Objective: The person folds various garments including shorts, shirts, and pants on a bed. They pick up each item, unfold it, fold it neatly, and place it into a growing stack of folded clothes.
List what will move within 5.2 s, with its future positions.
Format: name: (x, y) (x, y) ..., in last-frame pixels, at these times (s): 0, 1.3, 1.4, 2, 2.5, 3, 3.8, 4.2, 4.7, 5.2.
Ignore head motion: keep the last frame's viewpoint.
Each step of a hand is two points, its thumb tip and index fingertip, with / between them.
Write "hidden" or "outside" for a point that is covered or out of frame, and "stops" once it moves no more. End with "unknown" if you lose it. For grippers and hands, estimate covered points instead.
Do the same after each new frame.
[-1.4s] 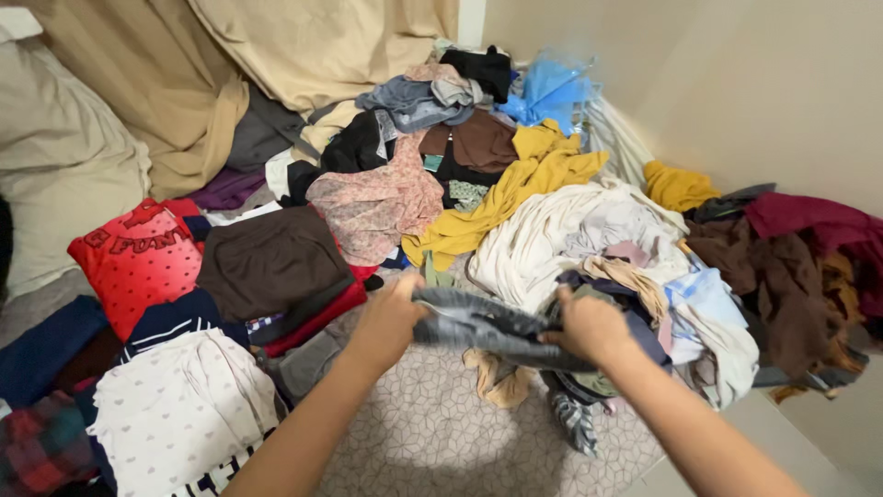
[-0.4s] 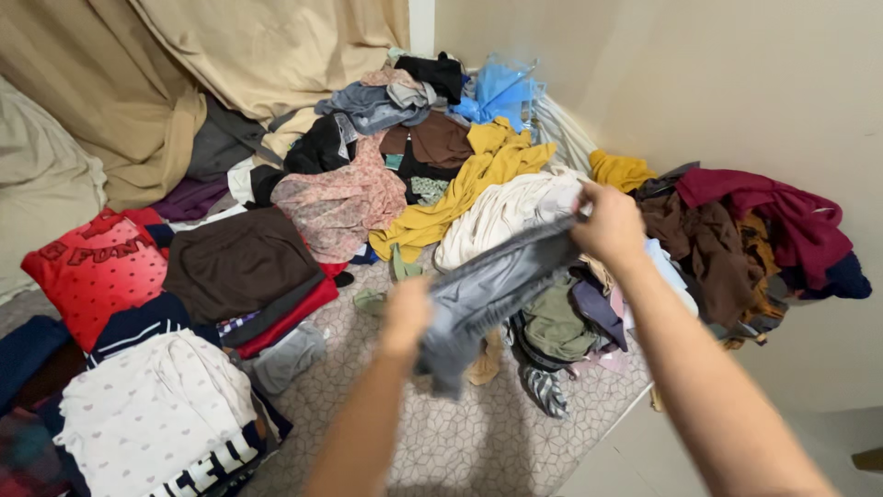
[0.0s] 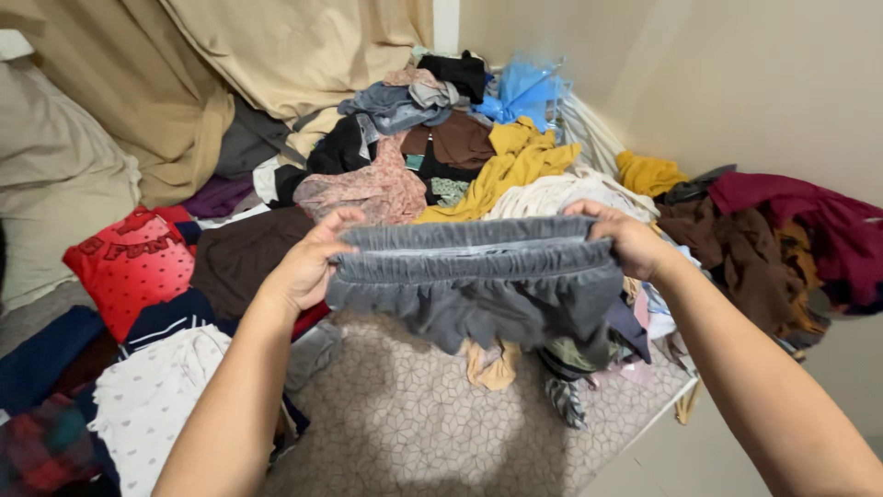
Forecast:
dark gray shorts: (476, 287) (474, 363) (474, 374) (435, 395) (422, 384) (376, 380) (365, 322) stops
small gray underwear: (312, 356) (312, 356) (312, 356) (312, 356) (312, 356) (312, 356) (312, 356) (293, 365) (313, 311) (620, 293)
peach underwear: (491, 363) (491, 363) (491, 363) (491, 363) (491, 363) (491, 363) (473, 347) (484, 351) (498, 329) (578, 308)
left hand: (354, 253)/(359, 228) (449, 366)/(452, 326) (439, 355)/(442, 331) (422, 483)/(433, 450) (401, 399)/(371, 386) (348, 399)/(341, 406) (383, 400)/(353, 382) (300, 383)/(280, 393) (322, 335)/(310, 337) (559, 305)/(539, 276)
right hand: (592, 244)/(564, 220) (484, 341)/(463, 322) (486, 321)/(458, 288) (511, 473)/(494, 452) (459, 394)/(468, 368) (403, 384)/(409, 375) (484, 347)/(487, 307) (526, 374)/(520, 364) (545, 338)/(541, 336) (637, 296)/(645, 293)

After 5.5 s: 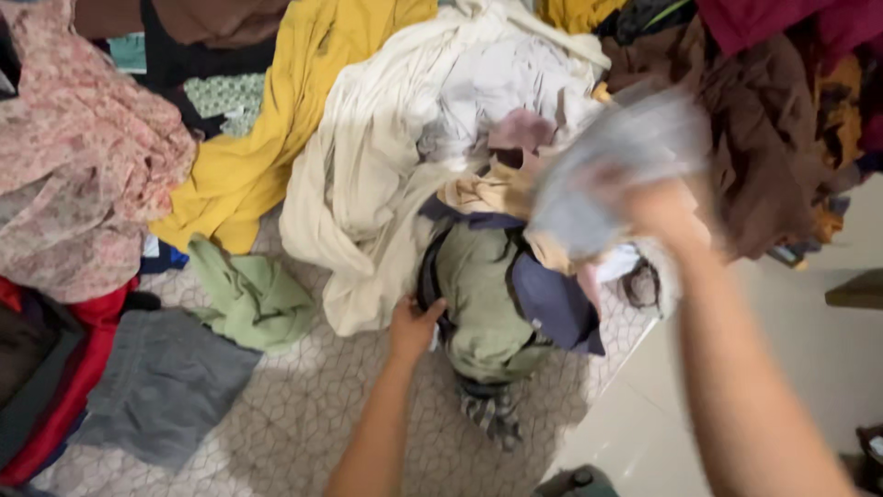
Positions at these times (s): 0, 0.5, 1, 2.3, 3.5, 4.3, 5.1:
olive boxer briefs with black waistband: (480, 301) (457, 299) (453, 312) (496, 335) (444, 355) (321, 445) (327, 435)
small gray underwear: (618, 166) (622, 175) (540, 245) stops
peach underwear: (552, 246) (650, 117) (637, 197) stops
slate purple bra: (555, 297) (558, 216) (520, 162) stops
left hand: (442, 299)/(422, 293) (377, 313)/(372, 289) (355, 289)/(346, 317) (307, 315)/(308, 312) (448, 412)/(432, 347) outside/(303, 493) (308, 436)/(300, 440)
right hand: (603, 189)/(617, 151) (629, 180)/(649, 167) (611, 244)/(666, 193) (745, 304)/(722, 307) (468, 363)/(465, 345) (406, 457)/(365, 445) (342, 422)/(350, 397)

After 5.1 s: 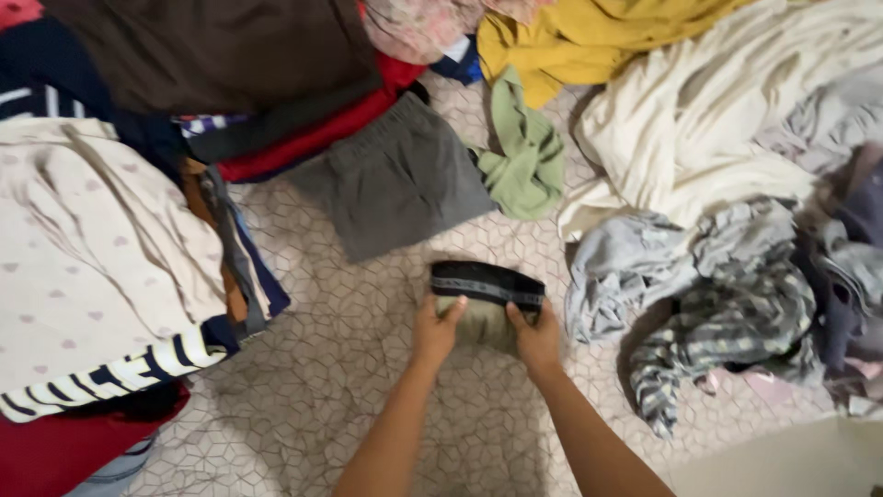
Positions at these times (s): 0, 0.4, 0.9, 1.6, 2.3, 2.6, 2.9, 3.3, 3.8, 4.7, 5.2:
dark gray shorts: (397, 179) (397, 179) (326, 155) (395, 248) stops
olive boxer briefs with black waistband: (486, 306) (393, 185) (331, 218) (330, 230) stops
gray striped boxer shorts: (717, 324) (717, 324) (717, 324) (716, 330) (772, 335) outside outside outside outside outside hidden
left hand: (464, 295)/(438, 293) (373, 209)/(310, 203) (304, 238)/(252, 236) (638, 351)/(616, 324) (727, 334)/(718, 343) outside outside (753, 313)/(672, 231) (813, 369)/(792, 305) outside (789, 59)/outside
right hand: (505, 305)/(517, 290) (434, 196)/(473, 139) (380, 233)/(410, 185) (745, 313)/(749, 320) (746, 383)/(788, 340) (813, 338)/(855, 305) outside outside outside outside unknown

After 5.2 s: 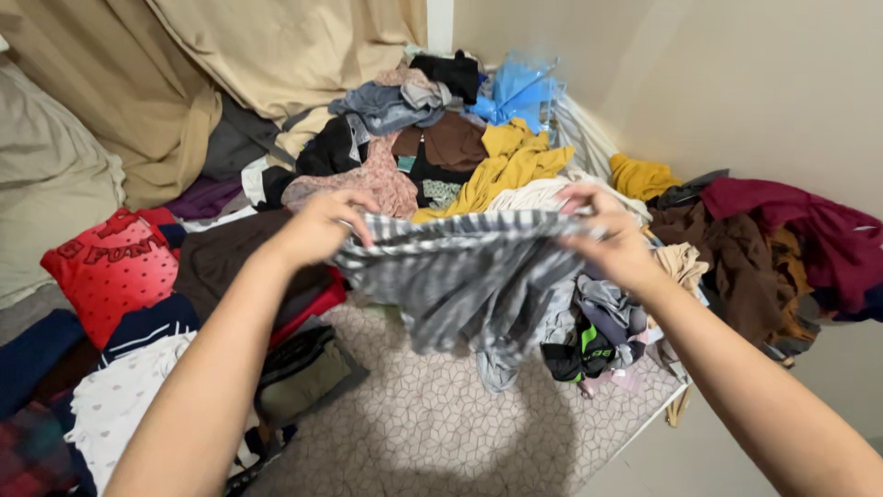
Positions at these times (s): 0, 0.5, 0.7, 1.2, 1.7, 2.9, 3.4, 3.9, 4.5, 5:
gray striped boxer shorts: (462, 276) (489, 296) (454, 274) (457, 238) (448, 289) (467, 292) (454, 421) (447, 414) (454, 432) (307, 379)
left hand: (349, 235)/(372, 238) (359, 262)/(366, 261) (360, 244)/(344, 231) (395, 225)/(392, 239) (461, 283)/(441, 194) (410, 286)/(421, 266) outside/(442, 487) (425, 423)/(415, 412) (420, 429)/(420, 437) (273, 400)/(245, 402)
right hand: (562, 249)/(562, 243) (556, 256)/(591, 238) (523, 219)/(549, 182) (500, 209)/(485, 213) (460, 247)/(455, 203) (485, 281)/(489, 267) (505, 493)/(489, 471) (484, 415)/(483, 393) (484, 420)/(494, 422) (357, 368)/(359, 354)

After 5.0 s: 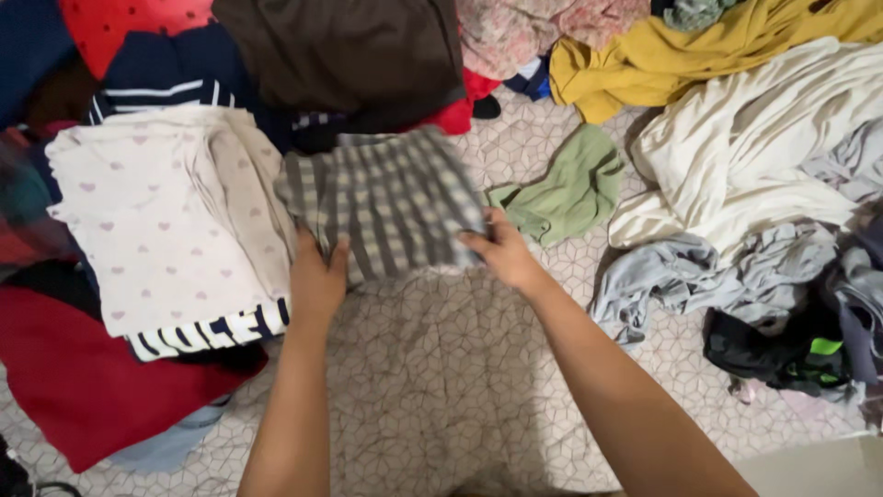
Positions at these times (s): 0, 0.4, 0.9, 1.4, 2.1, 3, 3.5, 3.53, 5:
light gray boxer shorts: (773, 269) (773, 269) (773, 269) (787, 289) (874, 300) (762, 402) (721, 450) (714, 460) outside
left hand: (346, 238)/(309, 220) (511, 334)/(493, 293) (705, 331)/(715, 285) (750, 288)/(750, 269) (825, 224)/(827, 200) (808, 457)/(753, 315) (685, 357)/(701, 364) (696, 371)/(706, 364) outside
right hand: (465, 240)/(469, 216) (571, 342)/(580, 314) (748, 373)/(772, 343) (774, 380)/(841, 370) outside (807, 352)/(756, 327) outside/(725, 476) outside/(725, 481) (816, 431)/(763, 414)

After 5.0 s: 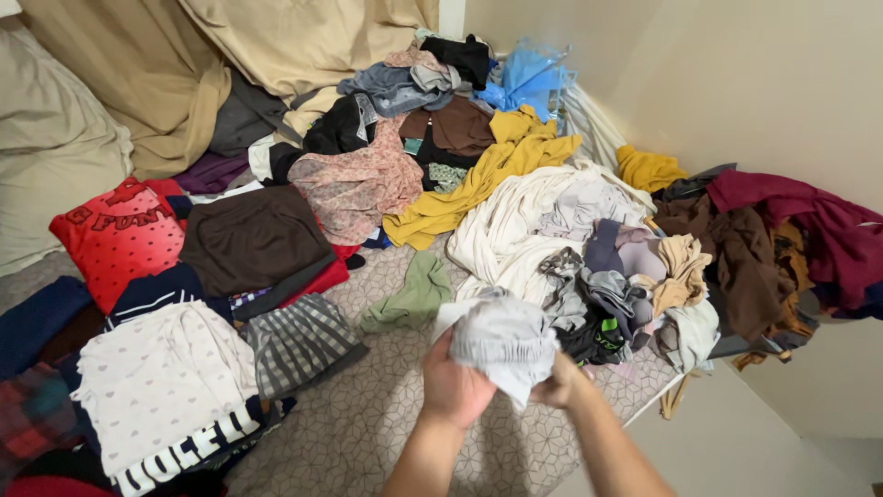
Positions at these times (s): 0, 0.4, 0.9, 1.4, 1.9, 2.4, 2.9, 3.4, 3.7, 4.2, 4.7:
light gray boxer shorts: (502, 345) (595, 313) (491, 281) (459, 292) (461, 267) (413, 281) (432, 232) (456, 276) (485, 287) (433, 242) (448, 295)
left hand: (451, 319)/(489, 299) (484, 436)/(469, 418) (400, 315)/(386, 312) (391, 331)/(357, 317) (407, 241)/(407, 247) (444, 198)/(459, 183) (437, 221)/(444, 172) (356, 249)/(352, 242) (462, 247)/(469, 243) (463, 196)/(452, 196) (405, 260)/(400, 258)
right hand: (537, 328)/(515, 333) (631, 223)/(606, 222) (567, 339)/(570, 306) (546, 300)/(537, 280) (516, 212)/(517, 214) (450, 326)/(447, 311) (434, 241)/(415, 249) (549, 204)/(533, 212) (529, 232)/(541, 197) (467, 304)/(468, 296) (557, 269)/(543, 255)

